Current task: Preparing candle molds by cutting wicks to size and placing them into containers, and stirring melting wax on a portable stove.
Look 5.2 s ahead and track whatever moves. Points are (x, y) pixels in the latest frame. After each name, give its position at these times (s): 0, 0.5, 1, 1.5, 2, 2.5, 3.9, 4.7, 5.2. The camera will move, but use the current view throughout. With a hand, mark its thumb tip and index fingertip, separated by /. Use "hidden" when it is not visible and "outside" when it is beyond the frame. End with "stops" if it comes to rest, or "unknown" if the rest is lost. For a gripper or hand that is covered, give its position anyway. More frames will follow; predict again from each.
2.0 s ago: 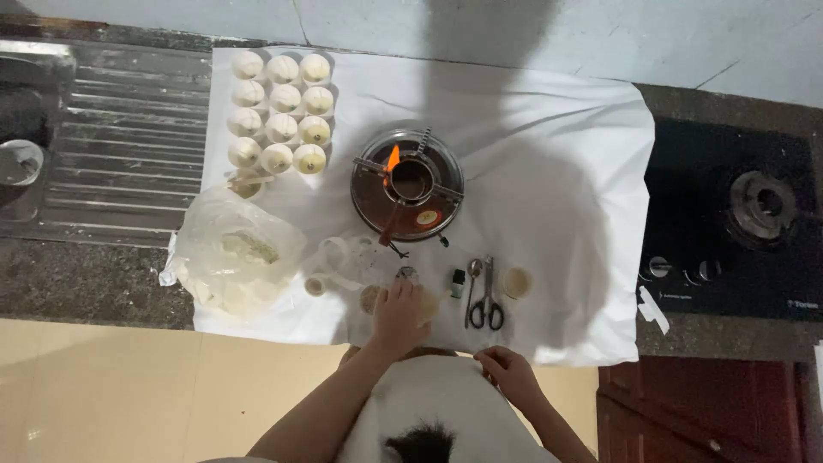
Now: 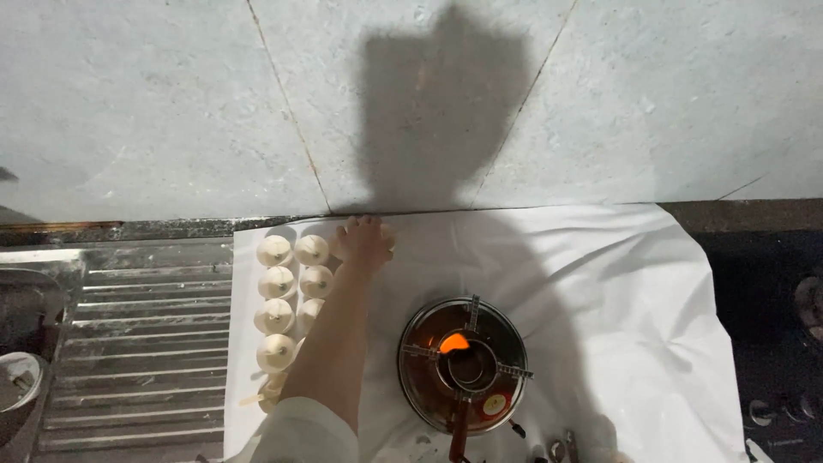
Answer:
left hand: (387, 249)/(376, 223) (389, 257)/(373, 219) (353, 300)/(338, 268) outside outside outside outside outside outside

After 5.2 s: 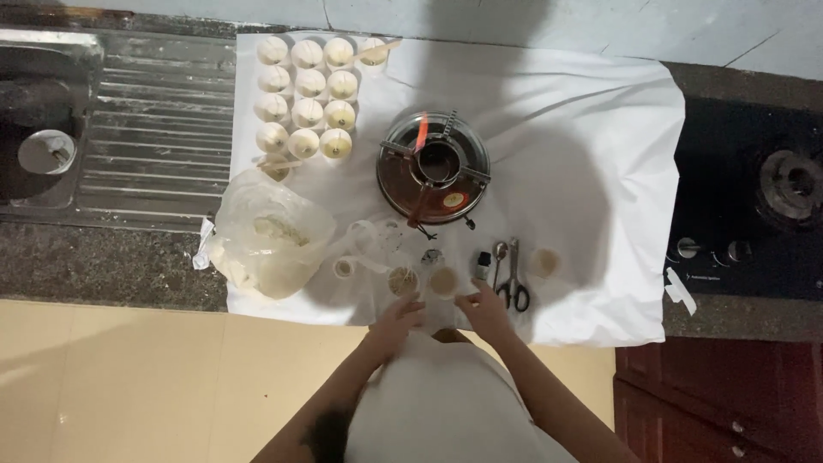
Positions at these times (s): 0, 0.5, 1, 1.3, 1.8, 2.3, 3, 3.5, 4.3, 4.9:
black-handled scissors: (513, 280) (513, 281) (513, 277) (509, 283) (412, 280) (305, 249) (294, 246) (285, 250) (291, 247) (307, 241)
left hand: (420, 313)/(416, 294) (347, 292)/(352, 280) (302, 267)/(315, 255) (275, 256)/(283, 248) (247, 264)/(210, 245) (236, 279)/(206, 250) (252, 227)/(259, 207) (244, 222)/(258, 213) (234, 224)/(247, 212) (237, 230)/(252, 214)
right hand: (458, 296)/(474, 281) (518, 306)/(526, 304) (505, 294)/(520, 305) (509, 298)/(516, 302) (419, 298)/(428, 290) (313, 270)/(336, 263) (300, 267)/(323, 265) (294, 268)/(311, 270) (302, 268)/(318, 266) (320, 262)/(341, 261)

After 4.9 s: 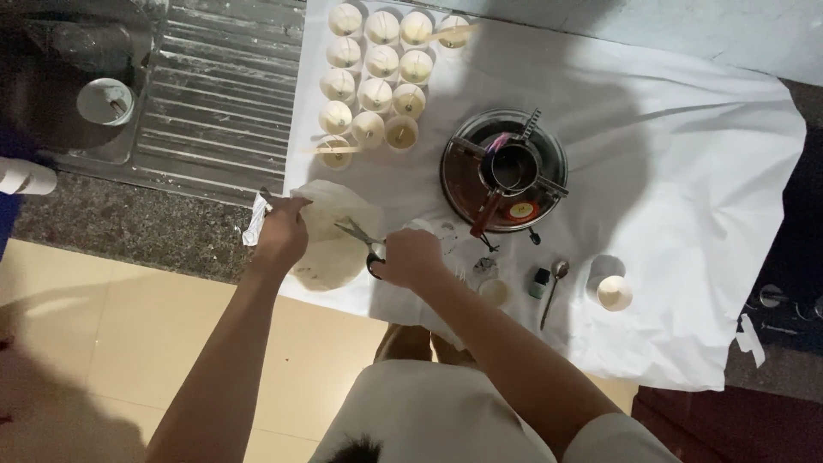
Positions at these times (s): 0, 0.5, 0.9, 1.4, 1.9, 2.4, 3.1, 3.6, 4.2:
black-handled scissors: (366, 242) (361, 230) (351, 225) (364, 242) (380, 244) (433, 249) (539, 190) (521, 208) (356, 224)
left hand: (294, 217)/(309, 201) (307, 215)/(318, 195) (311, 213)/(322, 197) (311, 211)/(319, 195) (313, 206)/(318, 189) (307, 210)/(309, 192) (302, 224)/(304, 204) (305, 219)/(307, 200) (319, 230)/(324, 196)
right hand: (377, 265)/(398, 266) (375, 255)/(385, 251) (371, 235)/(375, 244) (375, 261)/(396, 269) (390, 259)/(399, 277) (432, 258)/(435, 274) (533, 223)/(563, 216) (523, 238)/(538, 252) (373, 242)/(381, 246)

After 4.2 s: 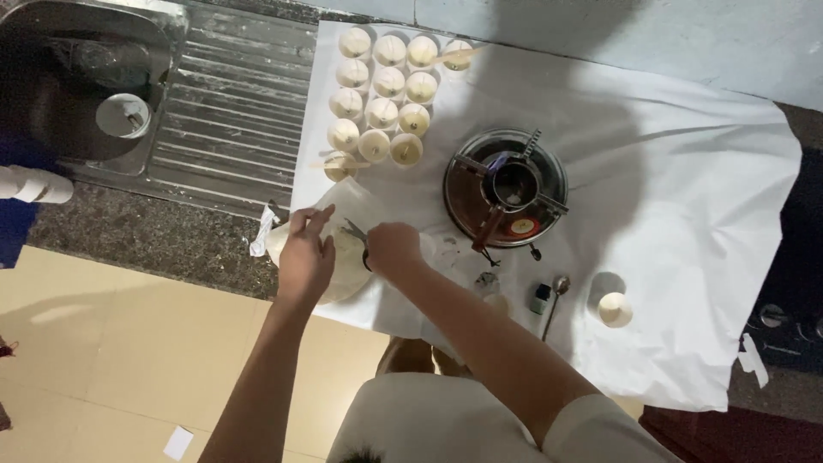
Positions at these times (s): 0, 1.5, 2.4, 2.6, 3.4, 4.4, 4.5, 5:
black-handled scissors: (360, 237) (358, 240) (371, 251) (386, 254) (534, 210) (382, 264) (376, 262) (371, 248)
left hand: (325, 242)/(330, 209) (319, 238)/(328, 208) (324, 236)/(333, 203) (322, 239)/(328, 206) (317, 248)/(318, 215) (330, 270)/(327, 235) (330, 275)/(327, 236) (329, 267)/(328, 227)
right hand: (376, 255)/(385, 258) (377, 260)/(381, 265) (380, 275)/(397, 268) (397, 282)/(417, 276) (529, 241)/(554, 253) (389, 290)/(415, 289) (382, 287)/(408, 286) (389, 266)/(396, 273)

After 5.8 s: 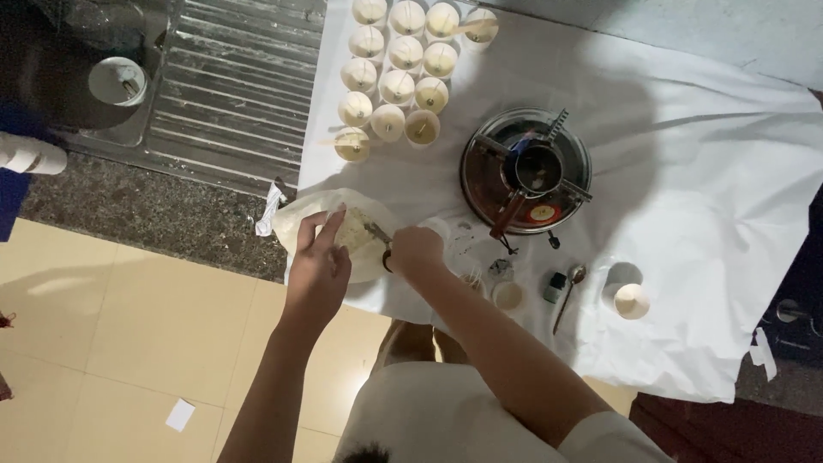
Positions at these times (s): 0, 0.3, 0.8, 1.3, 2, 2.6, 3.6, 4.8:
black-handled scissors: (382, 237) (373, 232) (367, 226) (374, 230) (469, 268) (561, 200) (379, 244) (373, 229)
left hand: (338, 254)/(343, 213) (337, 251)/(342, 213) (341, 241)/(349, 202) (339, 240)/(342, 200) (339, 245)/(339, 201) (333, 245)/(330, 205) (331, 252)/(333, 208) (340, 240)/(348, 196)
right hand: (395, 260)/(405, 259) (385, 255)/(396, 254) (376, 247)/(389, 245) (382, 252)/(400, 244) (472, 298)/(499, 294) (572, 204)/(553, 230) (380, 264)/(411, 270) (386, 249)/(397, 248)

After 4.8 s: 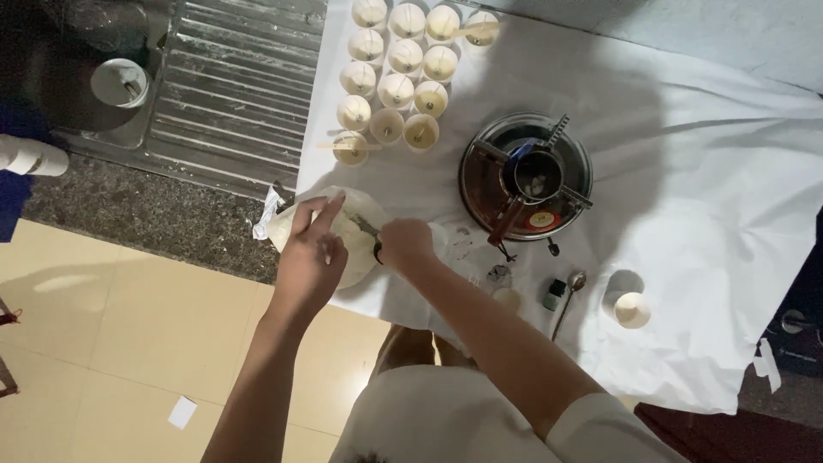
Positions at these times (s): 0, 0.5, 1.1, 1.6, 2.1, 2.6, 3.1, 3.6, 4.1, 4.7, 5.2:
black-handled scissors: (372, 231) (370, 229) (368, 225) (364, 225) (364, 225) (375, 231) (391, 250) (403, 262) (394, 264) (394, 268) (396, 274)
translucent plastic bag of wax: (345, 235) (346, 231) (339, 235) (333, 234) (332, 235) (336, 230) (350, 230) (336, 260) stops
left hand: (336, 245)/(344, 201) (338, 235)/(340, 195) (345, 199)/(333, 193) (323, 197)/(313, 181) (319, 188)/(308, 183) (316, 187)/(320, 168) (322, 254)/(315, 204) (348, 326)/(327, 275) (369, 335)/(349, 271) (381, 333)/(360, 275) (379, 330)/(360, 275)
right hand: (385, 252)/(396, 251) (380, 249)/(395, 245) (378, 250)/(391, 246) (374, 250)/(387, 245) (374, 246)/(386, 235) (383, 253)/(399, 246) (403, 279)/(422, 270) (410, 286)/(433, 285) (410, 282)/(422, 286) (415, 280)/(419, 288) (409, 294)/(422, 295)

